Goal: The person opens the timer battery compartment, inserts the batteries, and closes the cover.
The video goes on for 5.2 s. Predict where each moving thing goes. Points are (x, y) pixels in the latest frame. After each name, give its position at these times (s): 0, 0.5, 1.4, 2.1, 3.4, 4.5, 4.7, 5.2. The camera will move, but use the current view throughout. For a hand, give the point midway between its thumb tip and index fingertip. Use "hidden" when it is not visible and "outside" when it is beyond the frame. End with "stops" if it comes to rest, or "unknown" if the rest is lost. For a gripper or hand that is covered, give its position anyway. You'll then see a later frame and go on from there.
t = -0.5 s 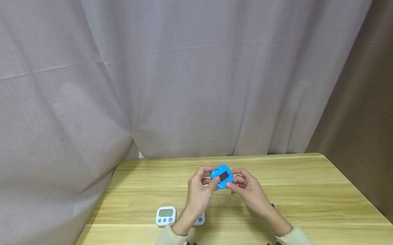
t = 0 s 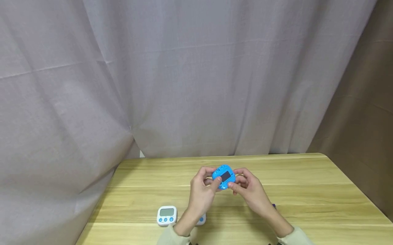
blue digital timer: (224, 177) (225, 177) (226, 174) (228, 176) (228, 176) (231, 187) (231, 189) (230, 194)
left hand: (226, 173) (225, 174) (229, 173) (234, 175) (225, 172) (230, 181) (230, 182) (233, 186)
right hand: (235, 178) (236, 178) (235, 173) (233, 178) (242, 170) (240, 187) (239, 190) (240, 194)

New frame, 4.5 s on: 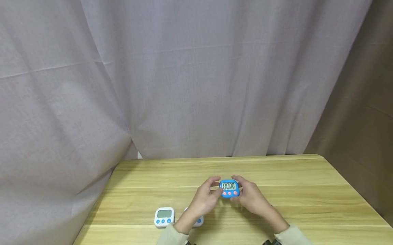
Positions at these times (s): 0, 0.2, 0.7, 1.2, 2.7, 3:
blue digital timer: (229, 189) (229, 190) (228, 195) stops
left hand: (228, 182) (228, 183) (231, 187) (233, 191) (227, 201) (217, 212)

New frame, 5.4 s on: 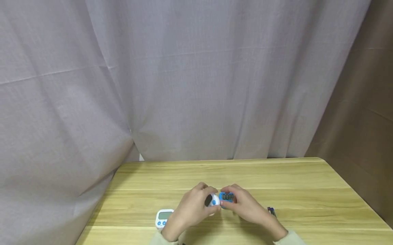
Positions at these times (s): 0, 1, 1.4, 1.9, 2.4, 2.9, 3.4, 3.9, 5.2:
white digital timer: (212, 201) (218, 190) (221, 187) (222, 186) (221, 185) (222, 185) (222, 185) (222, 185) (215, 179)
left hand: (225, 199) (227, 190) (228, 188) (226, 184) (223, 181) (224, 182) (224, 181) (225, 182) (218, 177)
right hand: (226, 195) (228, 191) (230, 187) (230, 185) (230, 183) (228, 181) (228, 181) (229, 181) (231, 182)

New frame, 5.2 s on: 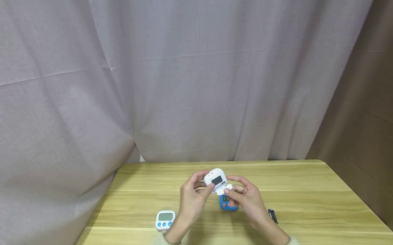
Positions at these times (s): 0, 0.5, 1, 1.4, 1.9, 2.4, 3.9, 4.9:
white battery cover: (224, 190) (225, 191) (227, 201) (228, 202) (231, 214) (232, 223) (234, 231) (235, 233)
right hand: (232, 183) (233, 189) (233, 199) (234, 199) (236, 210) (237, 218) (240, 226) (249, 216)

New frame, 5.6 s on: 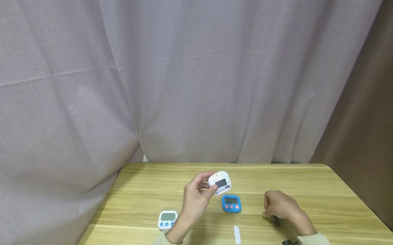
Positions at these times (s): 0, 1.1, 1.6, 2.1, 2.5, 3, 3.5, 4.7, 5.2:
black and purple AAA battery: hidden hidden hidden hidden (266, 204) (258, 202) (254, 200) (245, 194) (243, 194)
right hand: (270, 210) (271, 211) (281, 212) (278, 214) (271, 208) (261, 199) (258, 198) (251, 193) (250, 194)

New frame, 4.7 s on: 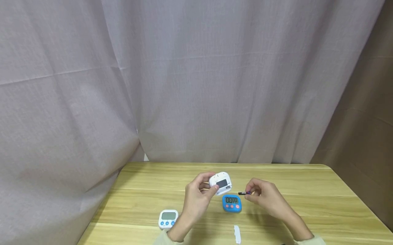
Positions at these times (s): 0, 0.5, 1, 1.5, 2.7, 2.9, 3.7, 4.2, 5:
black and purple AAA battery: (245, 193) (243, 193) (242, 190) (243, 188) (240, 188) (238, 189) (233, 193) (232, 194) (229, 197)
right hand: (252, 193) (250, 194) (248, 189) (247, 187) (246, 187) (244, 189) (238, 194) (237, 195) (232, 198)

